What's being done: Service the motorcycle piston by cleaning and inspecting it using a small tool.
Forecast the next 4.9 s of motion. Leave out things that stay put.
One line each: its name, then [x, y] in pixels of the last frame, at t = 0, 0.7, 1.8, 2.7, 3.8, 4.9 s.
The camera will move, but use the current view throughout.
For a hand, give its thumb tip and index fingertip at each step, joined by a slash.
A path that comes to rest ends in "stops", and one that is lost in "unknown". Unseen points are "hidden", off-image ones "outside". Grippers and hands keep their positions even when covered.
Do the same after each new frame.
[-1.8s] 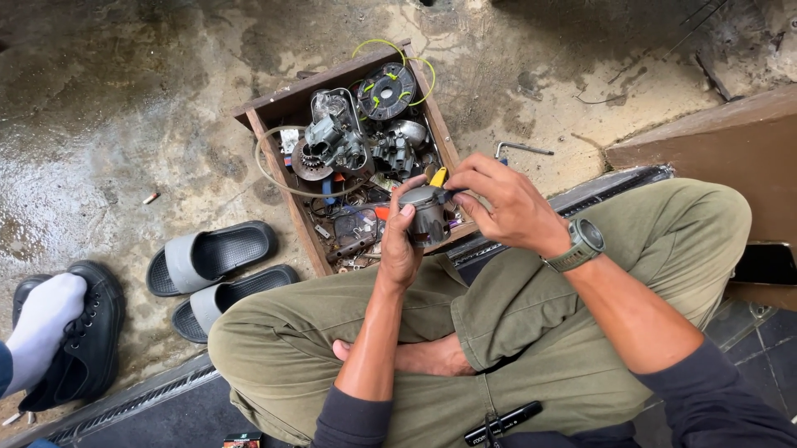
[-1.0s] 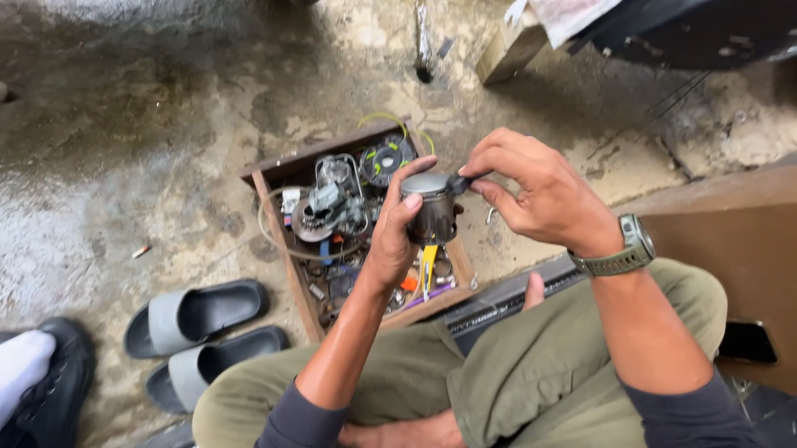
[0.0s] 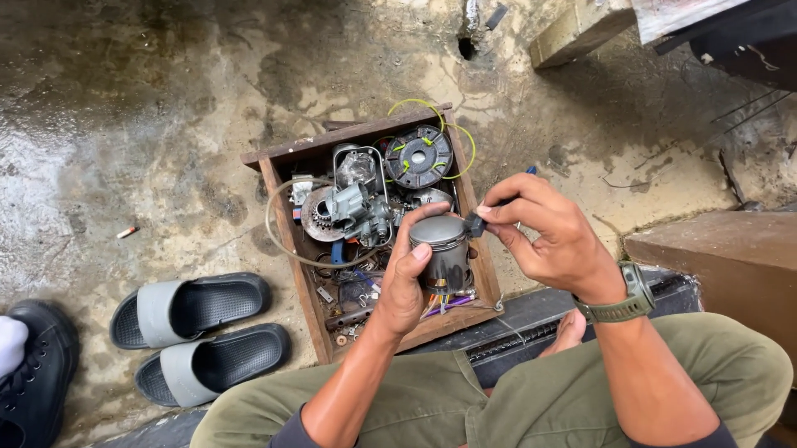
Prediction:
metal motorcycle piston: [442, 249] [444, 243] [441, 230] [443, 234] [448, 245] [455, 251]
blue-handled scraping tool with dark tip: [481, 220] [480, 229] [515, 206] [524, 208] stops
left hand: [422, 249]/[441, 206] [436, 250]/[443, 199] [463, 259]/[440, 187] [470, 260]/[444, 201] [466, 266]/[445, 213] [475, 274]/[456, 220]
right hand: [486, 222]/[484, 224] [483, 228]/[477, 230] [492, 225]/[488, 235] [498, 226]/[492, 224] [462, 244]/[483, 245] [454, 248]/[484, 252]

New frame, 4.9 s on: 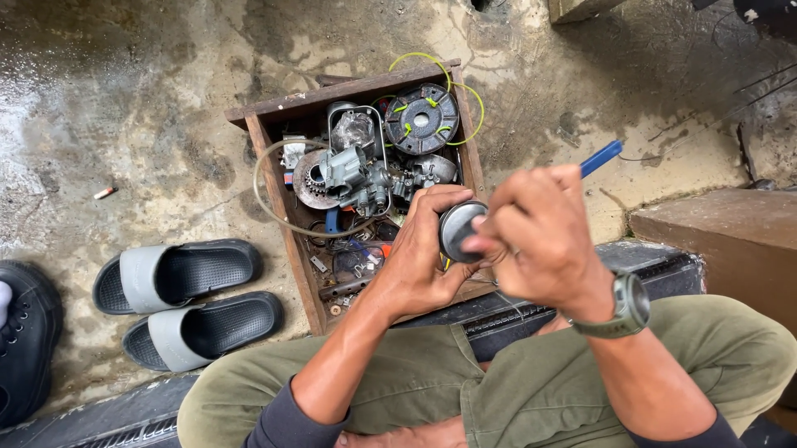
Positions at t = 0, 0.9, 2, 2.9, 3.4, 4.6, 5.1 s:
blue-handled scraping tool with dark tip: [543, 192] [548, 189] [522, 214] [511, 216] [515, 216] [526, 199] [524, 202]
left hand: [481, 256]/[465, 197] [491, 262]/[467, 197] [469, 251]/[457, 198] [461, 254]/[453, 195] [470, 260]/[457, 201] [474, 256]/[453, 198] [472, 253]/[452, 195]
right hand: [463, 230]/[495, 234] [476, 220]/[516, 230] [444, 253]/[482, 257] [444, 253]/[483, 259] [439, 257]/[472, 260] [452, 242]/[484, 238] [453, 247]/[487, 243]

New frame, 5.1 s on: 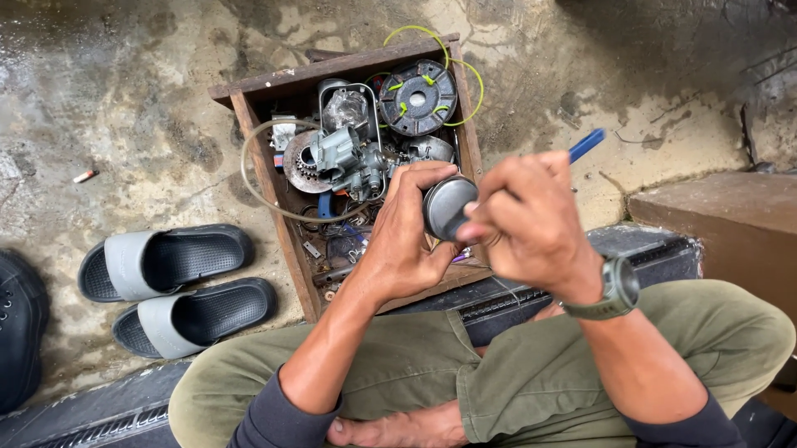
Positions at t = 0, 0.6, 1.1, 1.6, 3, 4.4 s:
metal motorcycle piston: [448, 209] [449, 208] [446, 207] [447, 209] [465, 222] [448, 208]
blue-handled scraping tool with dark tip: [527, 182] [530, 182] [516, 195] [506, 202] [547, 166] [524, 190]
left hand: [470, 236]/[450, 174] [463, 237]/[451, 173] [468, 239]/[447, 174] [465, 246]/[449, 179] [488, 253]/[468, 186] [470, 237]/[445, 173]
right hand: [451, 230]/[486, 225] [452, 227]/[485, 228] [442, 242]/[474, 239] [430, 251]/[461, 245] [477, 195]/[511, 193] [444, 236]/[473, 231]

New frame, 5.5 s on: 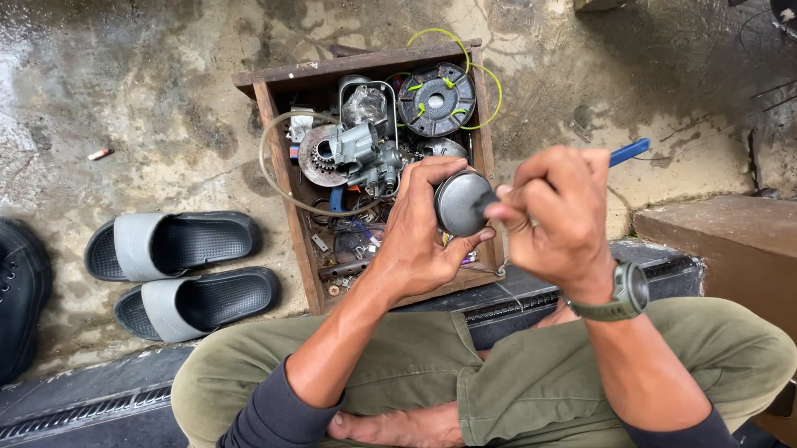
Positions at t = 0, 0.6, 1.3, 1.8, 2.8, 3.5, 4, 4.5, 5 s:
metal motorcycle piston: [462, 204] [463, 205] [458, 205] [464, 209] [467, 211] [464, 208] [464, 210] [466, 214] [472, 224]
blue-handled scraping tool with dark tip: [563, 174] [570, 178] [538, 201] [540, 212] [556, 193] [547, 200] [539, 212] [550, 204] [564, 186]
left hand: [492, 233]/[462, 167] [490, 233]/[465, 172] [477, 227]/[461, 176] [478, 233]/[465, 183] [488, 238]/[470, 179] [479, 235]/[468, 179] [467, 243]/[471, 182] [480, 243]/[473, 184] [495, 254]/[481, 191]
right hand: [482, 205]/[516, 209] [481, 205]/[508, 210] [451, 237]/[484, 241] [458, 242]/[488, 249] [475, 227]/[501, 228] [466, 237]/[496, 237] [449, 253]/[482, 254] [467, 240]/[496, 238] [483, 216]/[512, 218]

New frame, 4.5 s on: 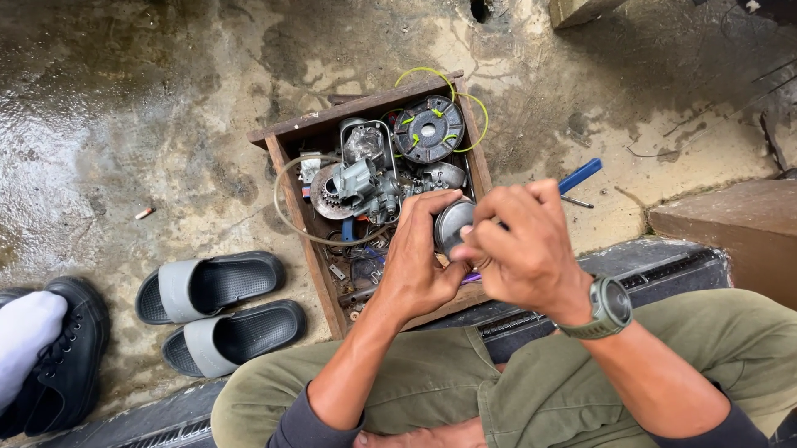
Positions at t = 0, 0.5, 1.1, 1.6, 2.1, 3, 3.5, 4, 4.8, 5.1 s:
blue-handled scraping tool with dark tip: [523, 209] [533, 192] [532, 191] [538, 187] [539, 179] [502, 220] [514, 215] [509, 221] [538, 195] [515, 219]
left hand: [471, 253]/[455, 199] [485, 263]/[463, 205] [488, 263]/[460, 204] [484, 262]/[459, 203] [486, 262]/[457, 204] [459, 258]/[451, 206] [468, 260]/[455, 204] [468, 257]/[451, 202] [485, 262]/[457, 202] [469, 256]/[451, 202]
right hand: [448, 251]/[480, 246] [460, 227]/[492, 226] [458, 227]/[492, 226] [463, 222]/[497, 221] [468, 206]/[501, 205] [428, 261]/[464, 262] [438, 255]/[471, 258] [433, 266]/[468, 264] [464, 228]/[493, 226] [437, 260]/[470, 258]

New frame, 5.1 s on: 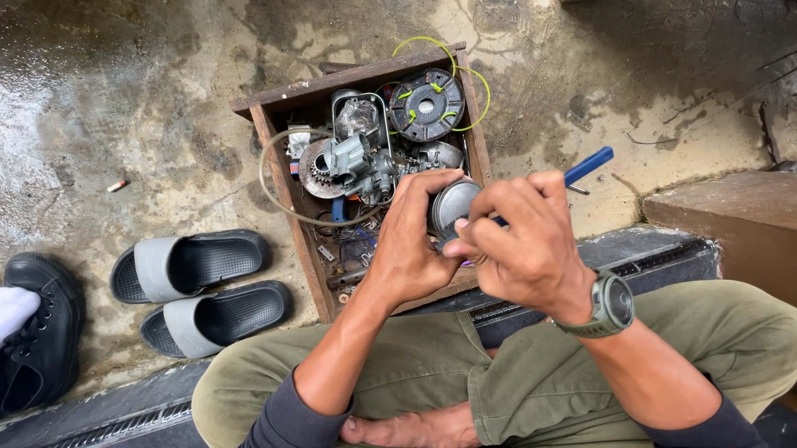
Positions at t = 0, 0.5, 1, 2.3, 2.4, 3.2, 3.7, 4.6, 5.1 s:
metal motorcycle piston: [452, 210] [450, 209] [452, 213] [461, 219] [466, 221] [462, 218] [461, 218] [466, 225] [453, 212]
blue-handled scraping tool with dark tip: [526, 199] [522, 202] [526, 194] [538, 184] [540, 183] [536, 184] [535, 184] [541, 182] [527, 192]
left hand: [471, 238]/[455, 180] [469, 234]/[454, 182] [478, 238]/[457, 181] [486, 248]/[472, 179] [491, 253]/[478, 182] [479, 245]/[471, 180] [476, 244]/[469, 181] [473, 244]/[477, 186] [462, 237]/[457, 178]
right hand: [441, 240]/[475, 239] [439, 241]/[471, 243] [450, 236]/[478, 231] [460, 226]/[490, 224] [465, 217]/[493, 217] [462, 219]/[492, 219] [459, 226]/[490, 223] [464, 208]/[494, 211] [453, 226]/[484, 227]

